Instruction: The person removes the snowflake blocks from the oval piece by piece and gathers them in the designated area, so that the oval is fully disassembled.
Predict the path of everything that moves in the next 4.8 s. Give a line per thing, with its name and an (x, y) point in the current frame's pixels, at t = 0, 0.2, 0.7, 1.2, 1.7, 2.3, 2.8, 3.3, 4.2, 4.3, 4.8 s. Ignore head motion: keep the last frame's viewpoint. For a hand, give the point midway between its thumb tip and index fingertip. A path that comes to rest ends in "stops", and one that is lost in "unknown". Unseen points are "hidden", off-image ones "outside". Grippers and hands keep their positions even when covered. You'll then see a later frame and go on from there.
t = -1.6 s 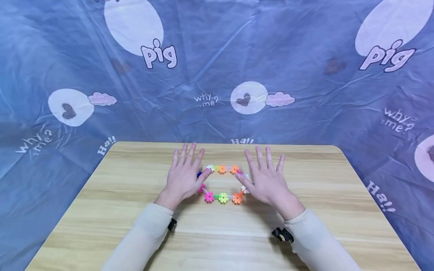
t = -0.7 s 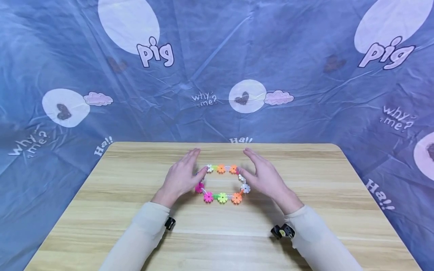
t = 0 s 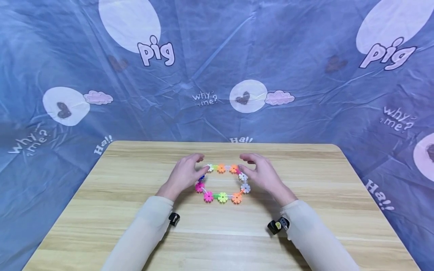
left hand: (210, 163) (211, 164) (214, 166) (213, 170) (214, 170) (214, 167) (215, 166) (219, 168) (227, 174) stops
right hand: (244, 162) (243, 163) (239, 166) (236, 169) (237, 169) (237, 166) (236, 167) (236, 168) (234, 173) stops

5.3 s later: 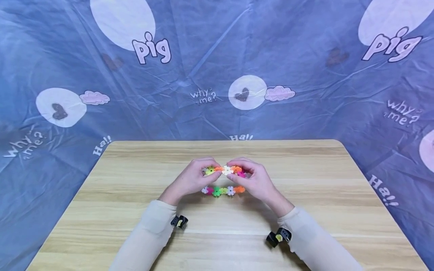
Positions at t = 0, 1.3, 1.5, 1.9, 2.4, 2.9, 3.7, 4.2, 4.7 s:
oval ring of colorful snowflake blocks: (223, 181) (223, 179) (222, 178) (222, 177) (221, 177) (222, 176) (221, 175) stops
left hand: (226, 174) (225, 173) (223, 170) (223, 165) (220, 161) (220, 162) (226, 170) (224, 169) (222, 168)

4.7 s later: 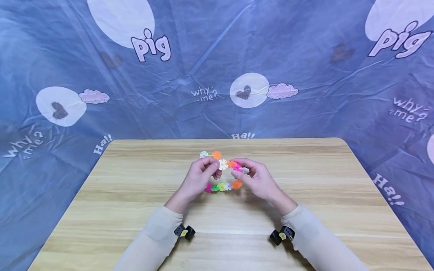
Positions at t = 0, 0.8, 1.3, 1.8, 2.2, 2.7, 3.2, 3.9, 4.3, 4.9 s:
white snowflake block: (223, 165) (223, 167) (223, 167) (222, 168) (222, 167) (220, 167) (219, 169) (217, 167) (211, 167) (197, 165)
left hand: (223, 167) (228, 172) (227, 170) (227, 170) (226, 170) (228, 168) (226, 170) (223, 167) (214, 166) (197, 166)

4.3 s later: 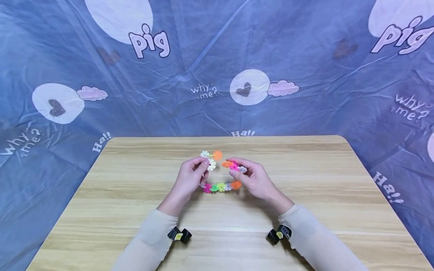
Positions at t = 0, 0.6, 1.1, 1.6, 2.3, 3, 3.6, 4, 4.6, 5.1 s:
white snowflake block: (211, 165) (196, 163) (181, 162) (168, 160) (152, 163) (148, 164) hidden hidden (149, 164) (149, 164)
left hand: (214, 164) (197, 164) (181, 161) (168, 161) (152, 164) (146, 167) (160, 160) (178, 159) (193, 162) (202, 164)

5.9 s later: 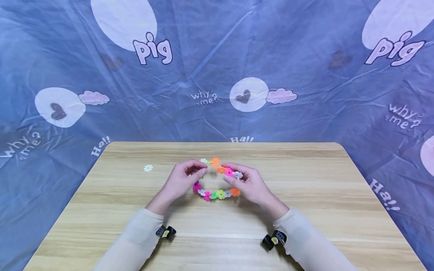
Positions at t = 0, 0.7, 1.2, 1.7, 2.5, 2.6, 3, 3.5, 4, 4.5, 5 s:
orange snowflake block: (222, 170) (219, 170) (217, 169) (214, 168) (212, 167) (212, 167) (210, 166) (207, 166) (197, 163) (190, 161) (184, 161)
left hand: (210, 171) (217, 172) (219, 173) (219, 172) (219, 172) (219, 172) (218, 172) (214, 170) (199, 164) (190, 161) (184, 162)

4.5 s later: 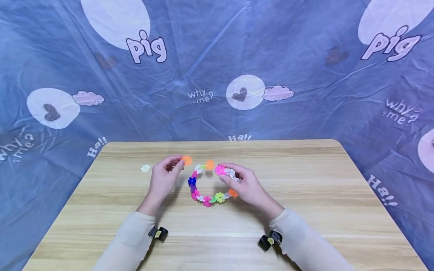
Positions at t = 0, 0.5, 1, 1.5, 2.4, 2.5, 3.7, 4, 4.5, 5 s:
orange snowflake block: (186, 160) (181, 161) (172, 161) (166, 161) (158, 166) (158, 166) hidden hidden hidden (157, 168)
left hand: (187, 161) (181, 162) (172, 163) (165, 161) (157, 166) (156, 166) (162, 165) (171, 165) (184, 168) (194, 171)

